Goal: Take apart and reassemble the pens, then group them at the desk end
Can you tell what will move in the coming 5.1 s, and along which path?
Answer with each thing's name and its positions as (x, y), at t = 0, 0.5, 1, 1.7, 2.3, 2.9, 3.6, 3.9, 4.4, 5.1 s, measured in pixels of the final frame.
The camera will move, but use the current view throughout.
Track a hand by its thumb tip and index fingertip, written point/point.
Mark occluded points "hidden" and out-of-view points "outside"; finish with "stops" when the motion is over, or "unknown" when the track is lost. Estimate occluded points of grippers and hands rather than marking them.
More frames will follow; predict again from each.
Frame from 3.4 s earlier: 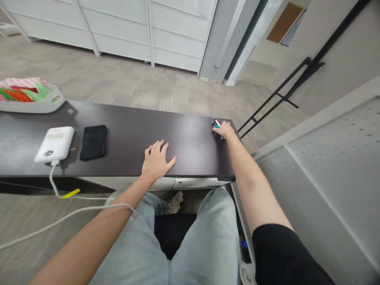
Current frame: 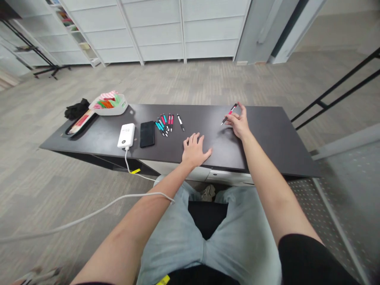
pink pen with black grip: (229, 114) (231, 115) (230, 115) (185, 125) (174, 125) stops
white pen barrel with black clip: (180, 121) (180, 121) (180, 121) (180, 121) (181, 120) (180, 121) (180, 115) (185, 112) (227, 106) (220, 110)
black pen grip section: (182, 127) (182, 127) (182, 127) (182, 127) hidden hidden (177, 125) (180, 122) (216, 115) (215, 105)
left hand: (210, 148)/(203, 137) (208, 148)/(202, 137) (207, 148)/(203, 137) (208, 149)/(203, 138) (205, 154)/(207, 140) (205, 152)/(208, 138) (203, 152)/(206, 140) (204, 151)/(205, 139) (207, 143)/(202, 133) (212, 99)/(215, 105)
right hand: (223, 115)/(233, 102) (225, 114)/(237, 104) (224, 113)/(237, 104) (184, 121)/(182, 121) (179, 123)/(178, 118) (179, 124)/(178, 119) (179, 124)/(181, 107) (181, 117)/(187, 102) (215, 106)/(224, 98) (218, 109)/(218, 117)

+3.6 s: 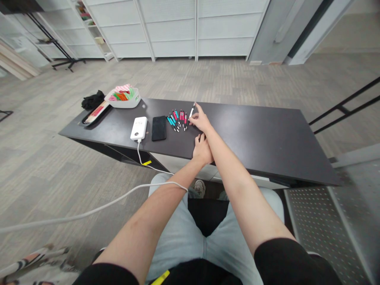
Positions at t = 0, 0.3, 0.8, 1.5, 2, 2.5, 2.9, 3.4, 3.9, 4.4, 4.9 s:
white pen barrel with black clip: (192, 112) (198, 108) (242, 105) (235, 108) (233, 110) (236, 112) (235, 112) (245, 111) (245, 108) (235, 112) (235, 109)
black pen grip section: (189, 121) (192, 118) (230, 113) (230, 102) (229, 105) (230, 106) (230, 107) (238, 104) (240, 102) (233, 103) (232, 103)
small metal pen tip cone: hidden hidden (224, 117) hidden hidden (225, 105) (225, 106) (219, 106) (216, 114) hidden hidden
left hand: (213, 150)/(216, 138) (215, 149)/(216, 137) (217, 141)/(213, 130) (227, 97)/(229, 103) (225, 100)/(226, 106) (227, 99)/(227, 104) (228, 100)/(226, 105) (221, 106)/(218, 104) (220, 116)/(216, 112) (234, 101)/(234, 104) (234, 100)/(232, 106)
right hand: (190, 120)/(193, 103) (193, 113)/(200, 99) (230, 104)/(239, 96) (232, 107)/(231, 115) (230, 111)/(230, 117) (229, 114)/(231, 115) (228, 113)/(229, 114) (237, 111)/(241, 111) (239, 107)/(242, 111) (233, 106)/(227, 118) (232, 108)/(229, 117)

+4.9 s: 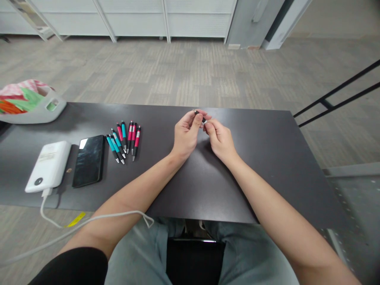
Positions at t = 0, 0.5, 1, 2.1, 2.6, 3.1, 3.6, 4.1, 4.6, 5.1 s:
white pen barrel with black clip: (206, 124) (206, 124) (210, 126) (210, 124) (215, 124) (221, 120) (220, 121) (220, 121) (219, 123) (218, 127)
black pen grip section: (200, 116) (201, 119) (203, 120) (202, 121) (191, 114) (193, 115) (196, 125) (197, 125) (193, 126) (193, 126)
thin white ink refill: hidden hidden hidden hidden (200, 117) (210, 111) (208, 113) (208, 113) (206, 117) (205, 122)
small pen spring: hidden hidden hidden hidden hidden (205, 107) (203, 109) (204, 110) (201, 114) (199, 120)
left hand: (204, 110)/(205, 116) (204, 108)/(199, 115) (206, 109)/(199, 117) (205, 106)/(195, 117) (188, 97)/(184, 108) (197, 113)/(194, 110) (202, 128)/(200, 122) (195, 127)/(198, 122) (197, 129)/(198, 119) (201, 117)/(197, 120)
right hand: (202, 122)/(201, 131) (203, 122)/(202, 129) (200, 125)/(205, 127) (201, 124)/(204, 127) (204, 124)/(209, 122) (209, 117)/(216, 119) (209, 119)/(215, 121) (209, 119)/(215, 121) (206, 120)/(210, 122) (205, 124)/(208, 126)

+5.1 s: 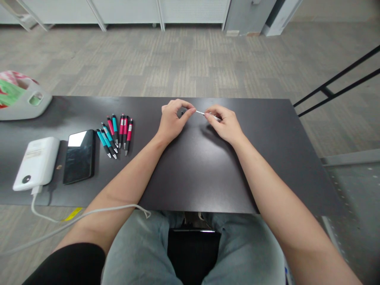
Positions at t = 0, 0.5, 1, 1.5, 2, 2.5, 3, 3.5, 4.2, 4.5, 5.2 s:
white pen barrel with black clip: (214, 117) (216, 114) (216, 114) (214, 115) (215, 114) (213, 118) (215, 108) stops
thin white ink refill: (201, 112) (204, 106) (203, 107) (202, 108) (203, 108) (201, 112) (189, 116) (177, 119) (163, 123) (163, 131) (195, 133)
left hand: (196, 107)/(192, 110) (190, 111)/(192, 106) (195, 118)/(195, 114) (193, 117)/(191, 113) (196, 118)/(191, 110) (198, 107)/(194, 110) (195, 115)/(197, 116) (174, 98)/(167, 92) (166, 122)/(159, 124) (167, 130)/(163, 128) (196, 133)/(198, 128)
right hand: (201, 114)/(204, 117) (204, 110)/(208, 113) (203, 110)/(207, 113) (202, 111)/(206, 114) (203, 110)/(206, 113) (199, 113)/(202, 115) (207, 106)/(209, 108) (206, 107)/(210, 111) (207, 106)/(211, 111) (207, 106)/(212, 111) (206, 103)/(210, 110)

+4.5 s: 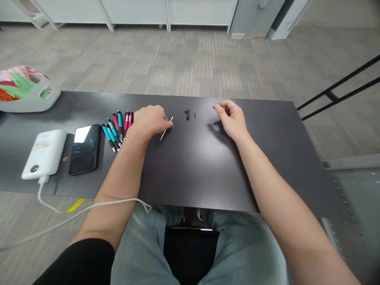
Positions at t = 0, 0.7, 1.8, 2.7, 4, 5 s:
white pen barrel with black clip: (219, 108) (219, 109) (216, 109) (216, 114) (212, 116) (212, 115)
thin white ink refill: (166, 129) (199, 132) (200, 118) stops
left hand: (170, 128)/(166, 126) (198, 132)/(200, 127) (206, 123)/(202, 123) (183, 102)/(181, 98) (189, 108)/(183, 106) (196, 119)/(187, 110)
right hand: (211, 105)/(215, 110) (209, 103)/(214, 109) (206, 107)/(209, 107) (207, 116)/(210, 114) (213, 110)/(212, 108) (211, 111)/(213, 110)

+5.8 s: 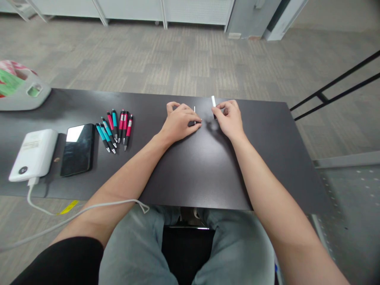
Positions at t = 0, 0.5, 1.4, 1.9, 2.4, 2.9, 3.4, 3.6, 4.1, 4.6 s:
white pen barrel with black clip: (214, 106) (211, 108) (203, 112) (176, 101) (172, 98) (174, 100) (182, 107) (183, 109) (185, 111) (195, 119)
thin white ink refill: (195, 114) (195, 114) (195, 114) (193, 116) (198, 116) (210, 112) (206, 102) (202, 108) (204, 107) (209, 105)
small white pen clicker piece: (201, 120) (194, 107) (198, 109) hidden hidden hidden hidden hidden hidden hidden
left hand: (202, 125)/(201, 127) (195, 111)/(196, 108) (204, 113)/(197, 104) (181, 85)/(179, 87) (179, 88)/(178, 91) (184, 95)/(179, 93) (192, 108)/(185, 105) (196, 110)/(187, 107) (200, 113)/(192, 111) (206, 124)/(200, 119)
right hand: (211, 109)/(213, 112) (206, 110)/(212, 109) (197, 117)/(203, 115) (193, 125)/(193, 124) (197, 123)/(201, 121) (208, 112)/(216, 117) (208, 108)/(213, 111) (206, 110)/(209, 113) (206, 108)/(211, 112) (201, 109)/(202, 116)

